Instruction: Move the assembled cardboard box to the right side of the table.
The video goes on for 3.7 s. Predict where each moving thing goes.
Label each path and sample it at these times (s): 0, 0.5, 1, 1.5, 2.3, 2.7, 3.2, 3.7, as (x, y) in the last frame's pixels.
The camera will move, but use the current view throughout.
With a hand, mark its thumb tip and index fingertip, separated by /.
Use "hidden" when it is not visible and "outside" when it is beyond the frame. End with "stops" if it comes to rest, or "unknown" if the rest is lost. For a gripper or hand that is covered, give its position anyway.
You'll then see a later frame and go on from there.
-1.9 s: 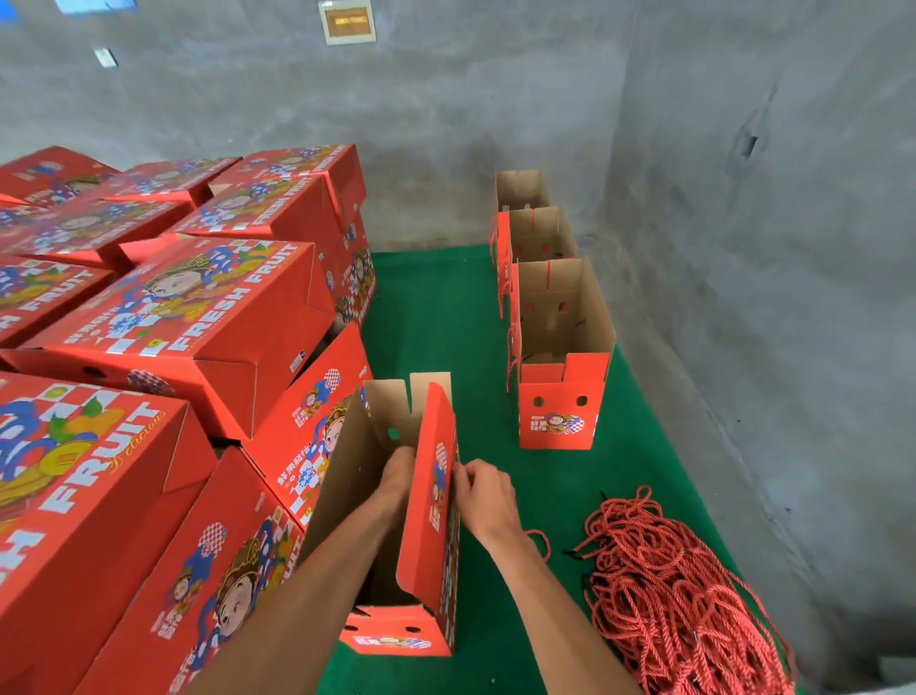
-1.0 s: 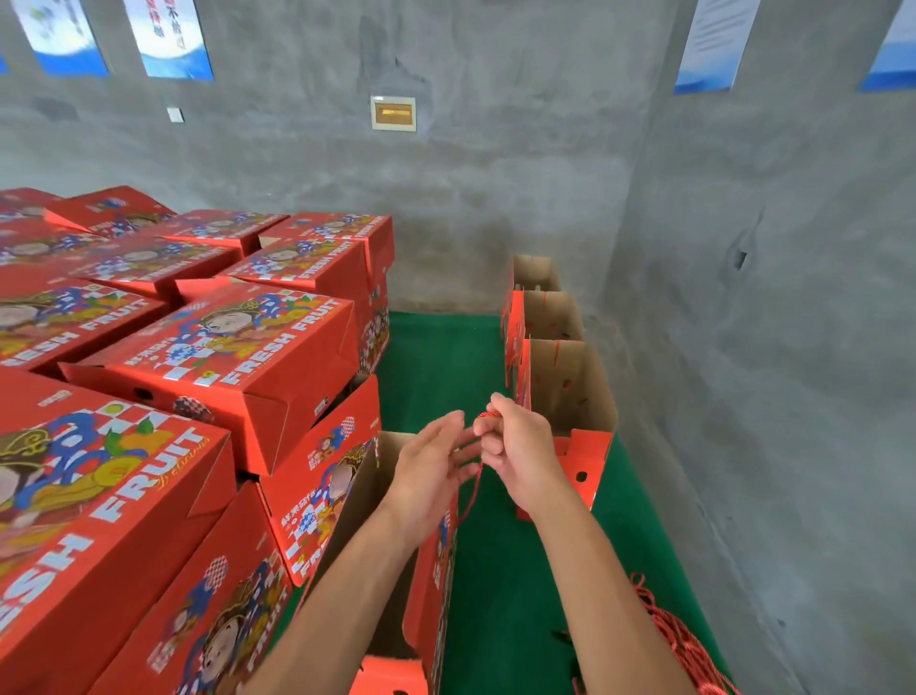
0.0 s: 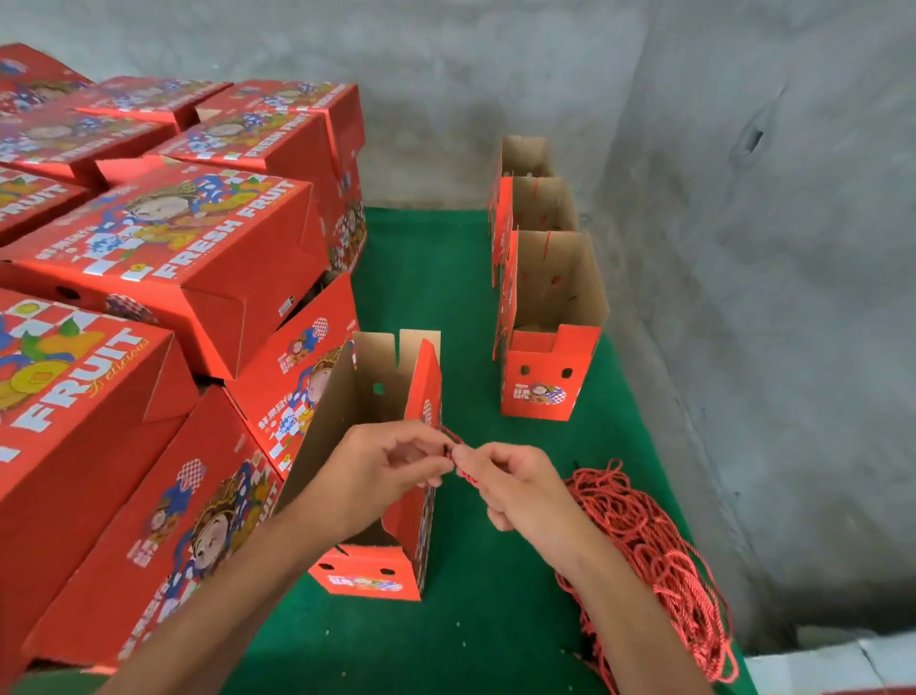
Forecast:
red cardboard fruit box: (376, 466) (379, 467) (378, 469) (392, 474) (387, 480) (390, 480) (413, 490) (400, 483)
short red rope: (461, 459) (450, 455) (456, 493) (470, 495) (467, 494) (467, 504) (481, 536) (398, 567)
left hand: (449, 462)/(455, 451) (423, 468)/(410, 441) (378, 487)/(386, 482) (398, 499)/(404, 495) (420, 485)/(429, 483) (415, 462)/(423, 478) (449, 465)/(474, 468) (456, 376)/(439, 405)
right hand: (459, 446)/(462, 483) (453, 479)/(447, 493) (428, 507)/(424, 518) (431, 515)/(429, 529) (432, 512)/(426, 522) (491, 511)/(481, 511) (545, 514)/(544, 507) (502, 452)/(500, 456)

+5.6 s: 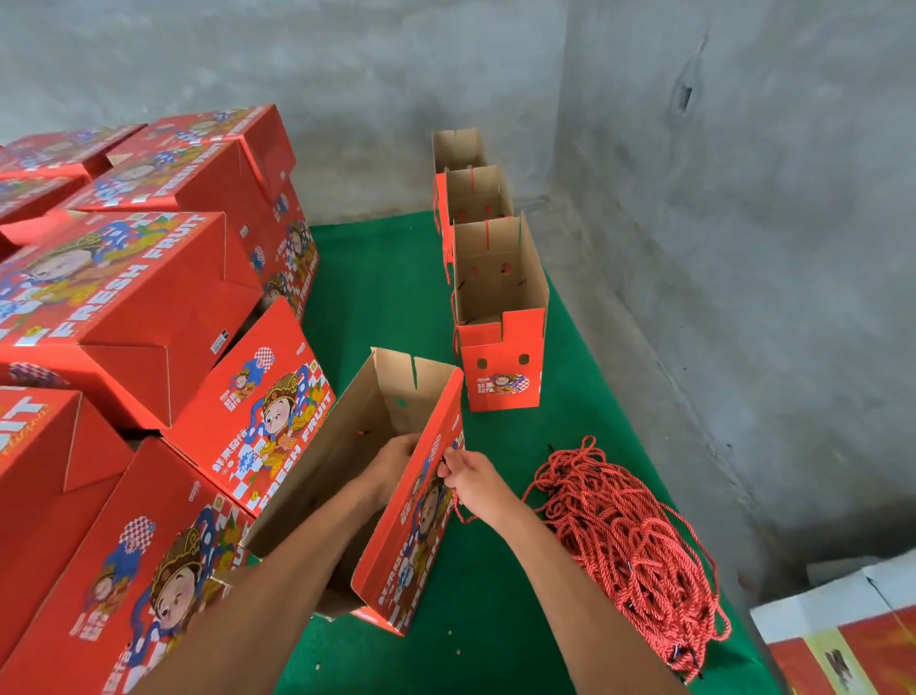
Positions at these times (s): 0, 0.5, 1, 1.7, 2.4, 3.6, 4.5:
red cardboard fruit box: (375, 494) (374, 492) (378, 489) (383, 501) (383, 501) (377, 493) (467, 500)
short red rope: (461, 509) (454, 472) (474, 436) (477, 407) (455, 464) (459, 514) hidden
right hand: (446, 449)/(444, 477) (446, 450)/(447, 478) (480, 411)/(472, 438) (499, 348)/(492, 379) (447, 426)/(443, 434) (416, 537)/(406, 537) (470, 575)/(531, 485)

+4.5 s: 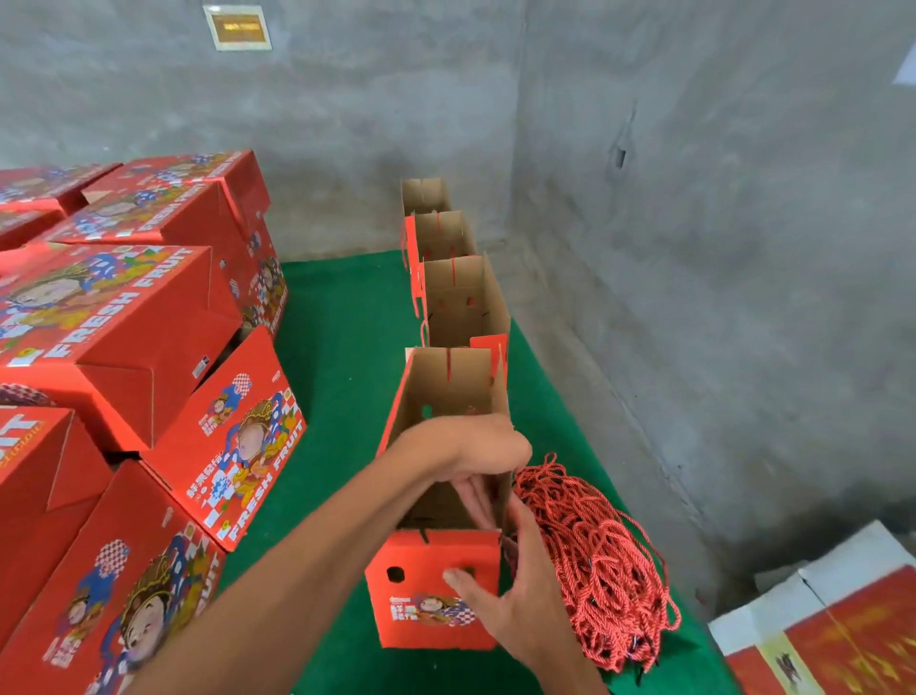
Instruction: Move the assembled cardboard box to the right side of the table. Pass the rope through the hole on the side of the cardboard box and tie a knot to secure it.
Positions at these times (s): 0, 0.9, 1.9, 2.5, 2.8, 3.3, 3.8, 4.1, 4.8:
red cardboard fruit box: (444, 502) (467, 411) (474, 386) stops
red cardboard fruit box: (40, 487) (40, 487) (40, 487) outside outside outside (221, 521) (248, 573) (299, 578)
short red rope: hidden hidden (465, 497) (126, 557) (138, 573) (316, 556) (452, 542) (466, 509) (464, 529)
left hand: (503, 469)/(500, 497) (483, 456)/(508, 444) (212, 334)/(219, 322) outside outside outside (197, 403)/(213, 363) (283, 447)/(300, 440) (307, 477)/(315, 479)
right hand: (449, 568)/(500, 486) (493, 462)/(516, 428) (365, 455)/(381, 484) (50, 403)/(46, 442) (35, 398)/(32, 436) (227, 268)/(164, 301) (391, 385)/(365, 412) (383, 469)/(384, 497) (374, 502)/(381, 530)

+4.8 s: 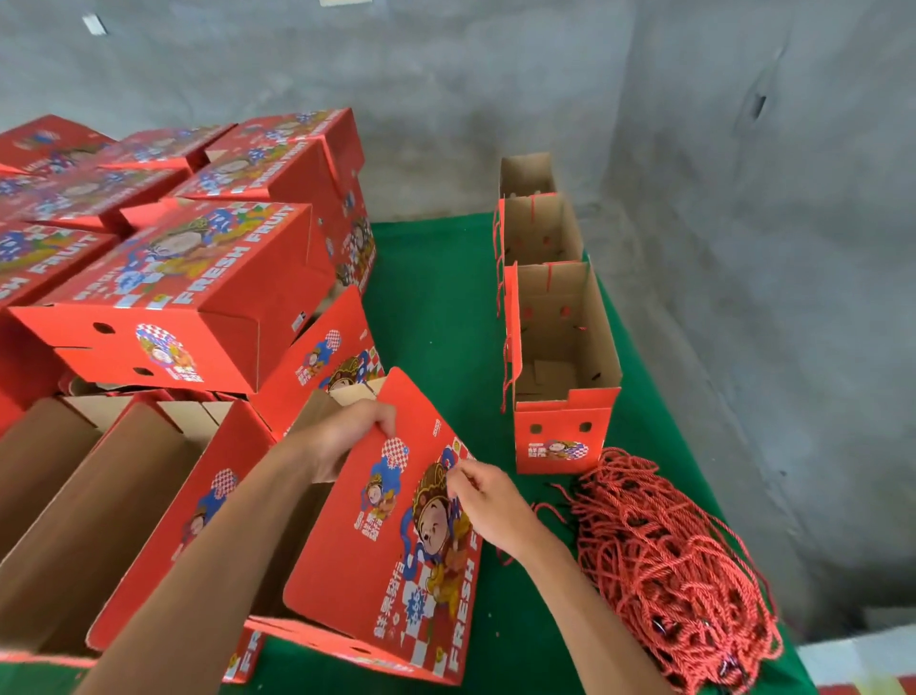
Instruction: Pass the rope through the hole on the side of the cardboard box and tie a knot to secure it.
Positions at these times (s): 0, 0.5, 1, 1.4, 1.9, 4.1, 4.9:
red cardboard fruit box: (379, 537) (390, 530) (390, 530) (390, 529) (401, 526) (354, 531) (372, 525)
short red rope: (541, 513) (516, 538) (509, 550) (502, 461) (511, 422) (437, 549) (454, 499)
left hand: (389, 439)/(397, 443) (425, 401)/(432, 436) (446, 455)/(456, 469) (450, 437)/(449, 464) (511, 412)/(521, 426) (370, 460)/(408, 515) (441, 542)/(435, 552)
right hand: (451, 471)/(456, 500) (444, 468)/(467, 488) (454, 463)/(466, 492) (483, 422)/(497, 461) (528, 343)/(520, 339) (430, 553)/(419, 570) (456, 549)/(456, 581)

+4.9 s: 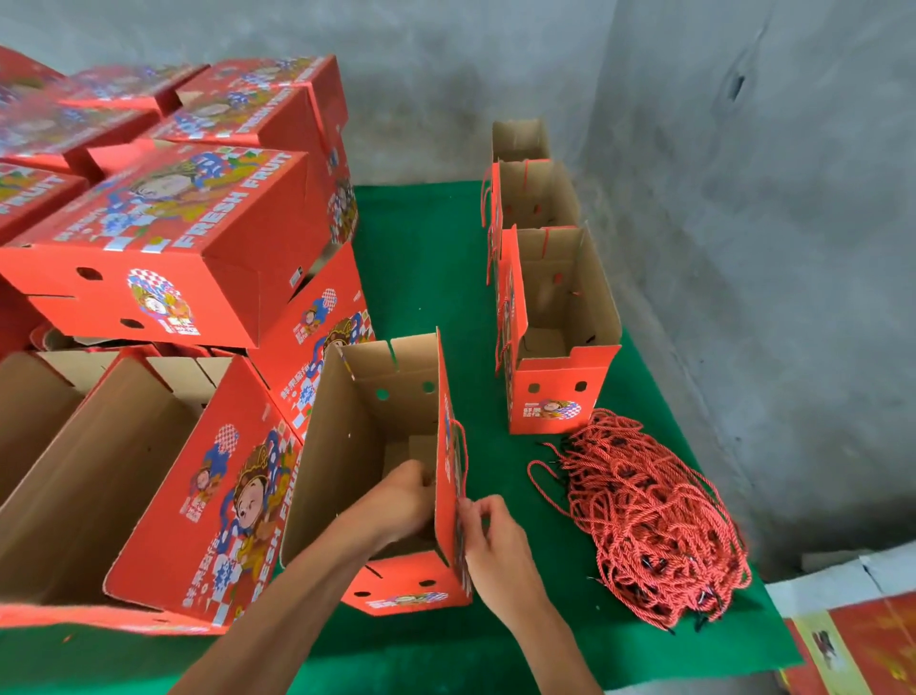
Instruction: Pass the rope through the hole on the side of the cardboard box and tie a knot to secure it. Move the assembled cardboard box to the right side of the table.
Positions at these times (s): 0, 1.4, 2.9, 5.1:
red cardboard fruit box: (389, 473) (454, 314) (442, 251) (442, 251)
red cardboard fruit box: (175, 241) (175, 241) (173, 245) (407, 463)
left hand: (453, 491)/(446, 501) (469, 354)/(477, 329) (90, 190)/(74, 237) (458, 421)/(452, 429)
right hand: (466, 497)/(465, 527) (437, 460)/(445, 406) (194, 215)/(254, 224) (467, 560)/(486, 531)

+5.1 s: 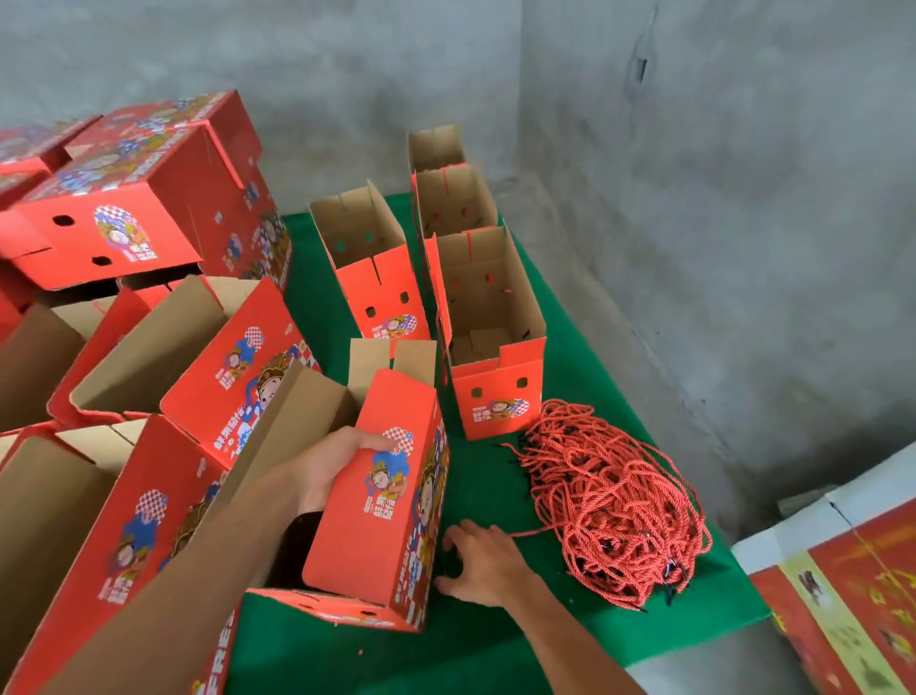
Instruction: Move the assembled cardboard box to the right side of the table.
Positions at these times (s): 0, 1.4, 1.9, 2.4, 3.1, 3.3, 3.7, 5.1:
red cardboard fruit box: (351, 494) (345, 490) (348, 494) (352, 498) (328, 505) (328, 505) (336, 506) (326, 492)
short red rope: (530, 533) (530, 526) (459, 452) (465, 419) (426, 346) (444, 370) (451, 487) (425, 504)
left hand: (393, 442)/(392, 450) (401, 450)/(406, 465) unknown
right hand: (433, 579)/(451, 545) (443, 452)/(434, 450) (444, 447)/(435, 447) (461, 381)/(451, 392) (435, 290)/(421, 288) (427, 353)/(446, 330) (427, 410)/(418, 416) (408, 519)/(399, 521)

